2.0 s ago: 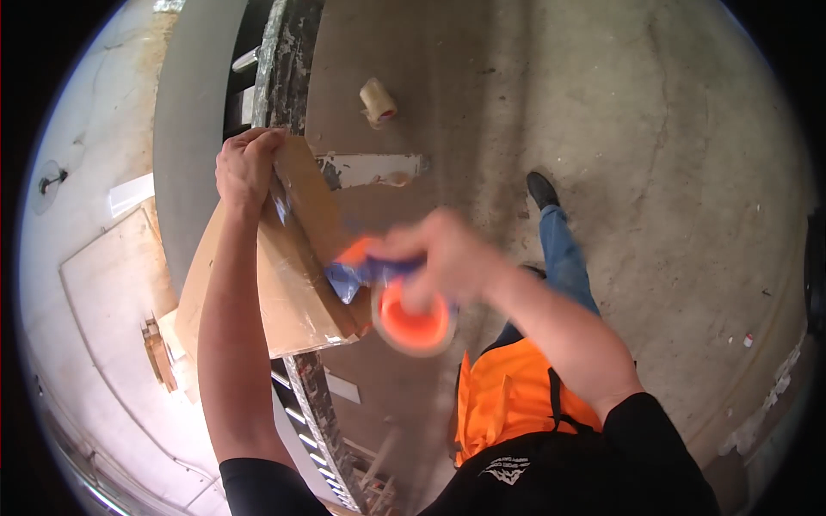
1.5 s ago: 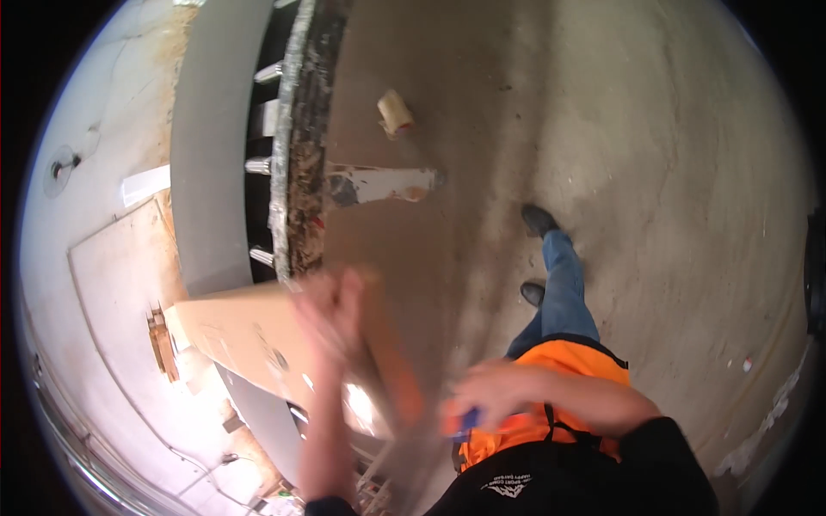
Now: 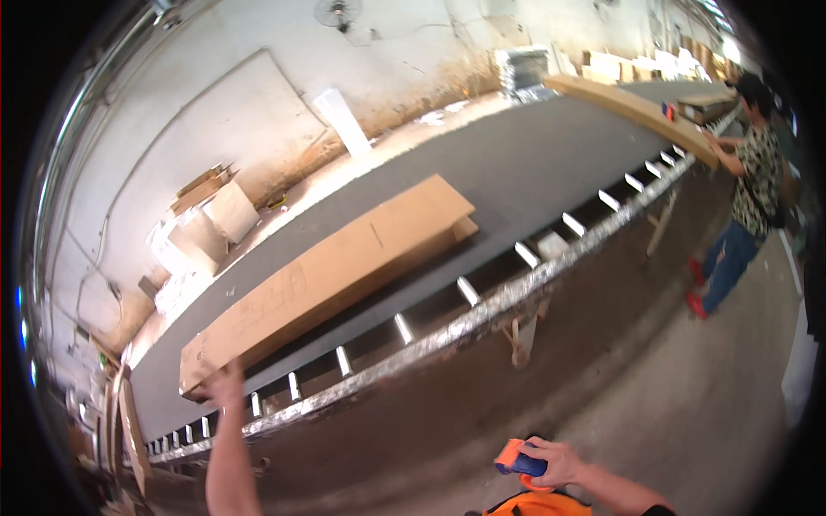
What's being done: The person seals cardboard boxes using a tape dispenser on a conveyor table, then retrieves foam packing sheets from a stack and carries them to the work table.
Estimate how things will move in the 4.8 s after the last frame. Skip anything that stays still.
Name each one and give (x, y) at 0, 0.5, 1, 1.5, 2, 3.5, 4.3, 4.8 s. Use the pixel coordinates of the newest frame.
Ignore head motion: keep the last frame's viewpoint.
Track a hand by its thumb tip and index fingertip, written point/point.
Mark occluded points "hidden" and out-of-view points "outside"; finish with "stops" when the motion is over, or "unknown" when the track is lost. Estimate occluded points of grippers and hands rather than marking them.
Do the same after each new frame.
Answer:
orange and blue tape dispenser: (523, 462) (548, 326) (385, 231) (378, 259) (378, 259) (347, 398) hidden hidden
long cardboard box: (329, 281) (324, 275) (330, 278) (332, 299) (333, 373) (297, 350) (284, 355) (269, 363)
left hand: (235, 358)/(203, 364) (368, 257)/(344, 259) (360, 267)/(341, 266) (354, 288)/(336, 281) (330, 426)/(317, 414) (397, 469)/(388, 439) (372, 459)/(348, 427) (344, 479)/(304, 442)
right hand: (530, 481)/(521, 450) (554, 325)/(553, 292) (387, 224)/(391, 218) (417, 223)/(429, 215) (460, 405)/(478, 381) (351, 398)/(381, 384) (395, 475)/(397, 465) (320, 453)/(323, 449)

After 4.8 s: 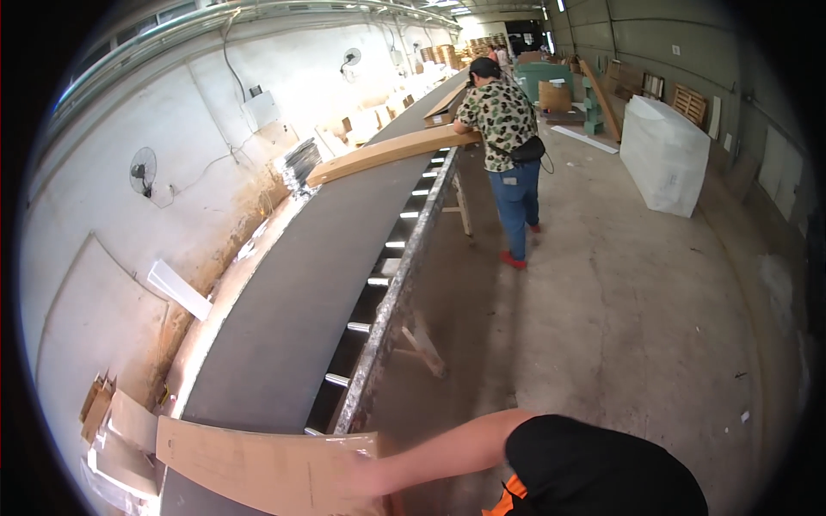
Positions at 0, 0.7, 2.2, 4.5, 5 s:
orange and blue tape dispenser: hidden (449, 489) outside outside (503, 501)
long cardboard box: (265, 470) (280, 496) (292, 503) outside (193, 477)
left hand: outside/(342, 511) outside (373, 461)/(366, 457) outside outside
right hand: (359, 497)/(358, 493) (451, 480)/(431, 476) outside outside outside/(503, 500)

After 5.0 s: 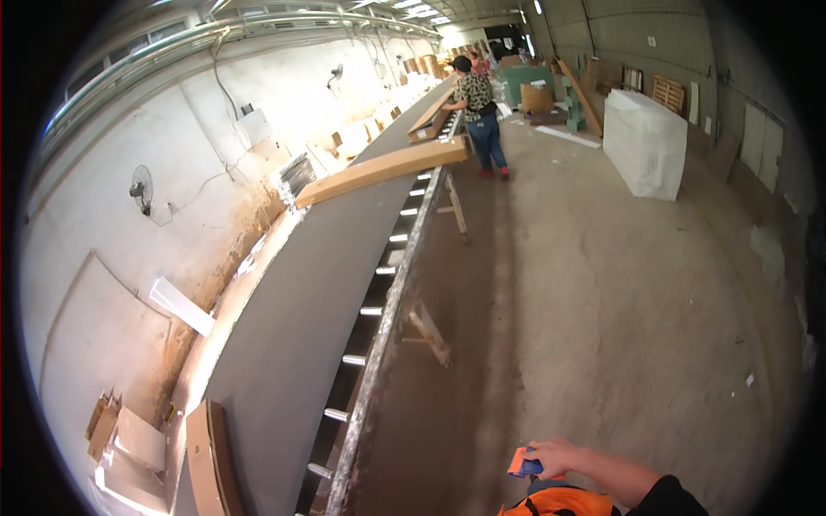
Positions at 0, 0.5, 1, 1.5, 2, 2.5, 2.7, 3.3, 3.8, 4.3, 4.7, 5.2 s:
orange and blue tape dispenser: (527, 464) (607, 377) hidden hidden hidden (602, 234) (574, 198) (559, 169) (557, 138) (559, 144) (561, 134) (562, 123)
long cardboard box: (213, 464) (217, 403) hidden hidden hidden hidden hidden hidden hidden hidden hidden hidden
long cardboard box: (381, 170) (381, 170) (381, 170) (381, 170) (401, 183) (365, 209) (344, 207) (387, 169) stops
left hand: outside (460, 417)/(457, 421) (462, 266)/(459, 279) (459, 191)/(472, 209) (459, 168)/(463, 174) (409, 222)/(412, 232) (393, 241)/(396, 258) (549, 155)/(548, 146) (560, 144)/(556, 145) (562, 147)/(559, 149) (548, 155)/(547, 158) (564, 123)/(562, 127)
right hand: (543, 478)/(527, 459) (607, 381)/(613, 362) (624, 389)/(624, 389) (607, 309)/(607, 308) (602, 243)/(605, 242) (598, 228)/(599, 229) (573, 198)/(574, 196) (560, 166)/(561, 168) (560, 133)/(560, 135) (608, 151)/(610, 153) (620, 132)/(621, 131) (637, 110)/(639, 108)

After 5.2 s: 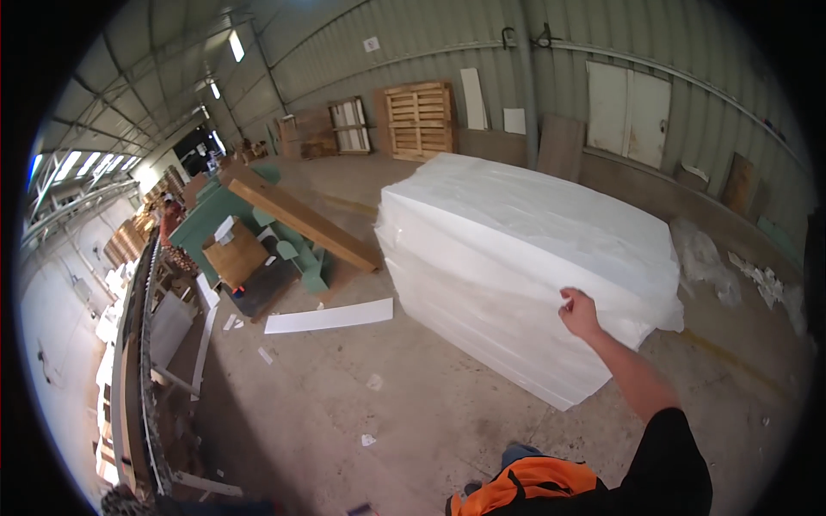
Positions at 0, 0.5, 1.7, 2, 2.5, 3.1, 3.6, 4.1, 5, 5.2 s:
orange and blue tape dispenser: (360, 510) hidden (356, 340) (271, 314) (209, 293) (185, 290) (163, 297) hidden hidden hidden
bunch of white foam sheets: hidden hidden (365, 130) (235, 220) (218, 211) (181, 230) (160, 249) hidden hidden hidden
long white foam sheet: hidden hidden hidden hidden hidden hidden hidden (110, 322) (91, 461) (104, 480)
left hand: outside (381, 509)/(386, 513) (361, 346)/(365, 342) (309, 312)/(291, 302) (235, 285)/(219, 284) (201, 281)/(193, 286) (175, 290)/(169, 290) (150, 327)/(150, 333) (140, 376)/(151, 394) (132, 390)/(143, 407)
right hand: (559, 310)/(559, 294) (529, 314)/(533, 276) (453, 210)/(452, 187) (320, 241)/(321, 224) (282, 239)/(276, 232) (224, 242)/(225, 237) (208, 244)/(207, 238) unknown

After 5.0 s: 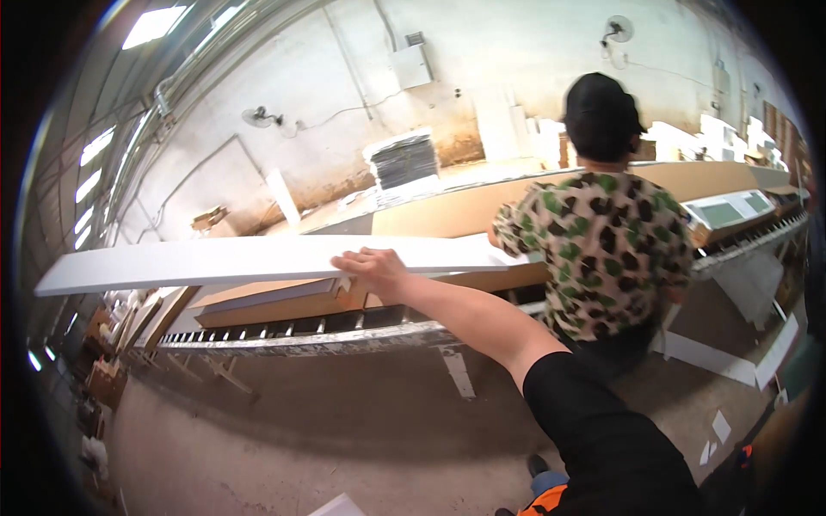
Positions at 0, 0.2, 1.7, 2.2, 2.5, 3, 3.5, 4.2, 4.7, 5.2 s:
bunch of white foam sheets: hidden hidden (736, 224) hidden hidden (779, 174) (719, 88) (744, 131) (767, 137) (751, 120)
long white foam sheet: (297, 259) (334, 253) (489, 246) (489, 246) (489, 246) (489, 246) hidden hidden hidden hidden
long white foam sheet: hidden hidden hidden (776, 396) (782, 404) hidden (726, 215) stops
left hand: outside outside (395, 394)/(354, 358) (778, 363)/(776, 341) (795, 342)/(792, 349) (787, 245)/(780, 234) (757, 212)/(743, 210) (763, 190)/(750, 189) (778, 177)/(766, 177) (768, 174)/(759, 171)
right hand: (359, 272)/(337, 259) (380, 275)/(365, 262) (728, 383)/(748, 342) (772, 439)/(774, 425) (772, 433)/(775, 422) unknown

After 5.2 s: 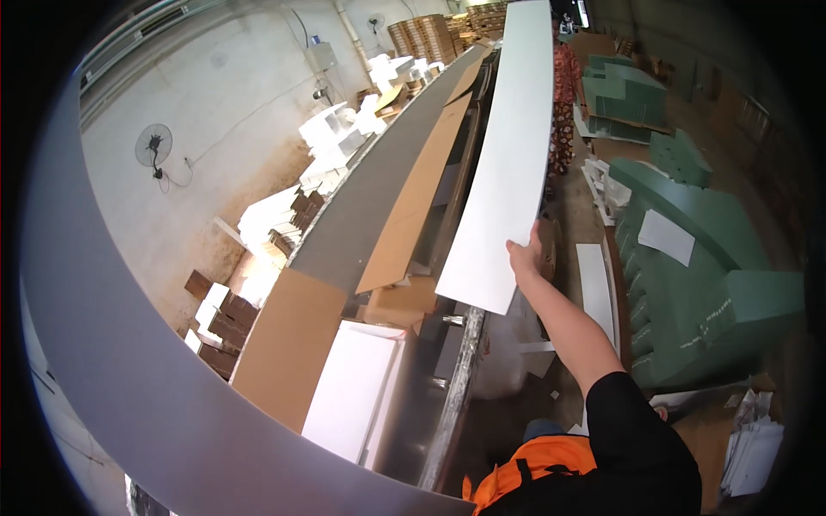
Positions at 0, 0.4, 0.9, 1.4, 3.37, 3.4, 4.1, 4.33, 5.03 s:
bunch of white foam sheets: (123, 374) (94, 344) (170, 239) (449, 136) hidden hidden hidden hidden hidden
long white foam sheet: (506, 168) (466, 190) (457, 171) hidden hidden hidden hidden hidden hidden
left hand: outside outside/(275, 512) (289, 455)/(286, 452) (443, 313)/(440, 289) unknown
right hand: (511, 240)/(539, 220) (461, 233)/(483, 214) (429, 232)/(443, 223) (524, 413)/(529, 377) unknown

